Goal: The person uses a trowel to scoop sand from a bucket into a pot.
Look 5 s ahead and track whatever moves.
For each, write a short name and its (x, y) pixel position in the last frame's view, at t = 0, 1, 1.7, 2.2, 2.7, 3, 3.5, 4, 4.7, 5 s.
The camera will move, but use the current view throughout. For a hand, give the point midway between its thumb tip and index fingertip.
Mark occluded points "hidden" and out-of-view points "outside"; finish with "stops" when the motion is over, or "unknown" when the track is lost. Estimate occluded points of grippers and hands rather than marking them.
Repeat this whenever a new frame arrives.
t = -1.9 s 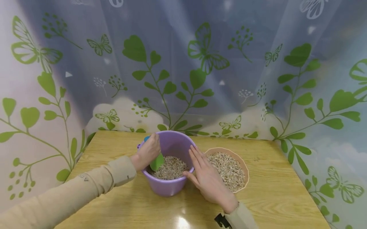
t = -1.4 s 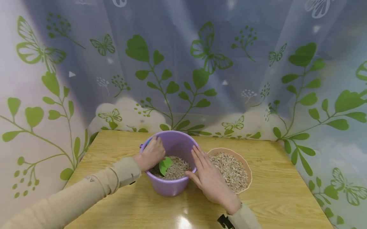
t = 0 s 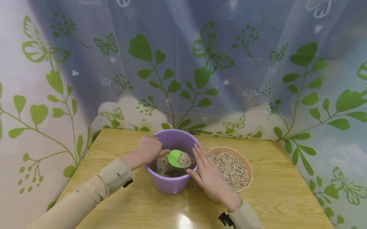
green trowel with blue handle: (170, 156) (159, 150) (160, 149) (169, 146) (190, 144) (202, 147) (218, 154) (224, 152) (212, 149) (213, 144)
left hand: (164, 151) (152, 149) (153, 147) (161, 144) (180, 142) (195, 144) (210, 147) (218, 146) (205, 136) (203, 135)

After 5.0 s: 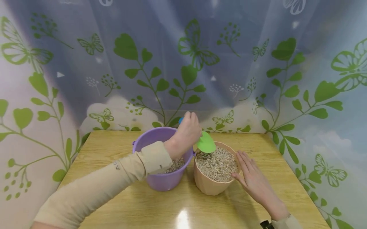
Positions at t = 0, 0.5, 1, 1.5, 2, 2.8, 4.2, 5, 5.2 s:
green trowel with blue handle: (202, 139) (179, 130) (155, 137) (154, 147) (153, 154) (160, 151) (162, 157) (151, 150) (149, 150)
left hand: (192, 131) (172, 127) (149, 135) (146, 139) (151, 142) (156, 142) (156, 148) (143, 146) (141, 147)
right hand: (231, 161) (230, 161) (201, 154) (182, 153) (182, 153) unknown

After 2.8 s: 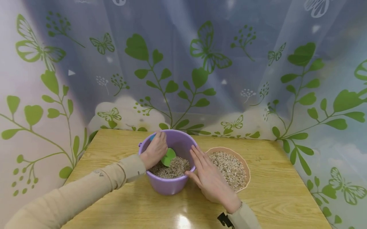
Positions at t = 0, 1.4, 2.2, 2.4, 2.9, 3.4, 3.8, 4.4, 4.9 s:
green trowel with blue handle: (166, 154) (168, 160) (157, 152) (156, 153) (155, 153) (157, 152) (161, 147) (188, 146) (208, 153)
left hand: (162, 144) (163, 151) (150, 149) (148, 150) (147, 151) (149, 149) (152, 145) (178, 143) (199, 147)

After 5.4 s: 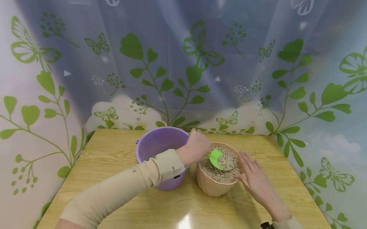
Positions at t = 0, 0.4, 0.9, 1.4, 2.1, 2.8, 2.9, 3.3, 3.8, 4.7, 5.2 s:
green trowel with blue handle: (213, 155) (216, 157) (207, 157) (203, 147) (177, 134) (154, 146) (152, 149) (148, 141) (151, 155) (156, 159) (160, 160)
left hand: (204, 149) (210, 150) (203, 147) (195, 134) (169, 130) (145, 136) (145, 138) (147, 142) (153, 146) (155, 151) (158, 152)
right hand: (233, 162) (234, 161) (233, 161) (233, 161) (232, 161) (189, 153) (186, 153) stops

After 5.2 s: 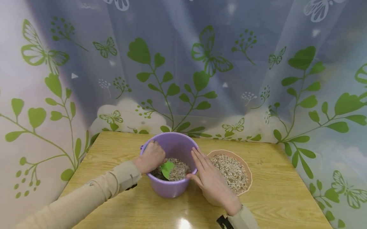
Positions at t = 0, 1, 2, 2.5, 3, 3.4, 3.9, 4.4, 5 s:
green trowel with blue handle: (164, 166) (164, 157) (161, 158) (161, 156) (174, 151) (193, 147) (208, 151) (217, 158) (210, 151)
left hand: (163, 157) (157, 152) (154, 156) (154, 153) (166, 148) (184, 145) (200, 146) (209, 150) (202, 138)

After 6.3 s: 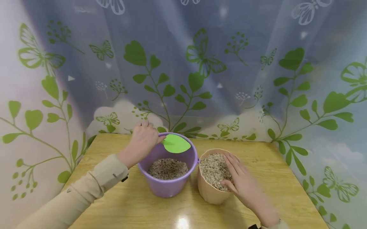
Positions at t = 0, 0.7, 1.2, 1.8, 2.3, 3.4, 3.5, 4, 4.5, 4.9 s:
green trowel with blue handle: (166, 141) (155, 151) (155, 160) (162, 161) (163, 162) (161, 156) (159, 154) (155, 156) stops
left hand: (160, 138) (147, 143) (153, 149) (157, 151) (159, 153) (154, 152) (152, 150) (147, 152) (145, 154) (145, 154)
right hand: (220, 165) (187, 159) (188, 159) unknown

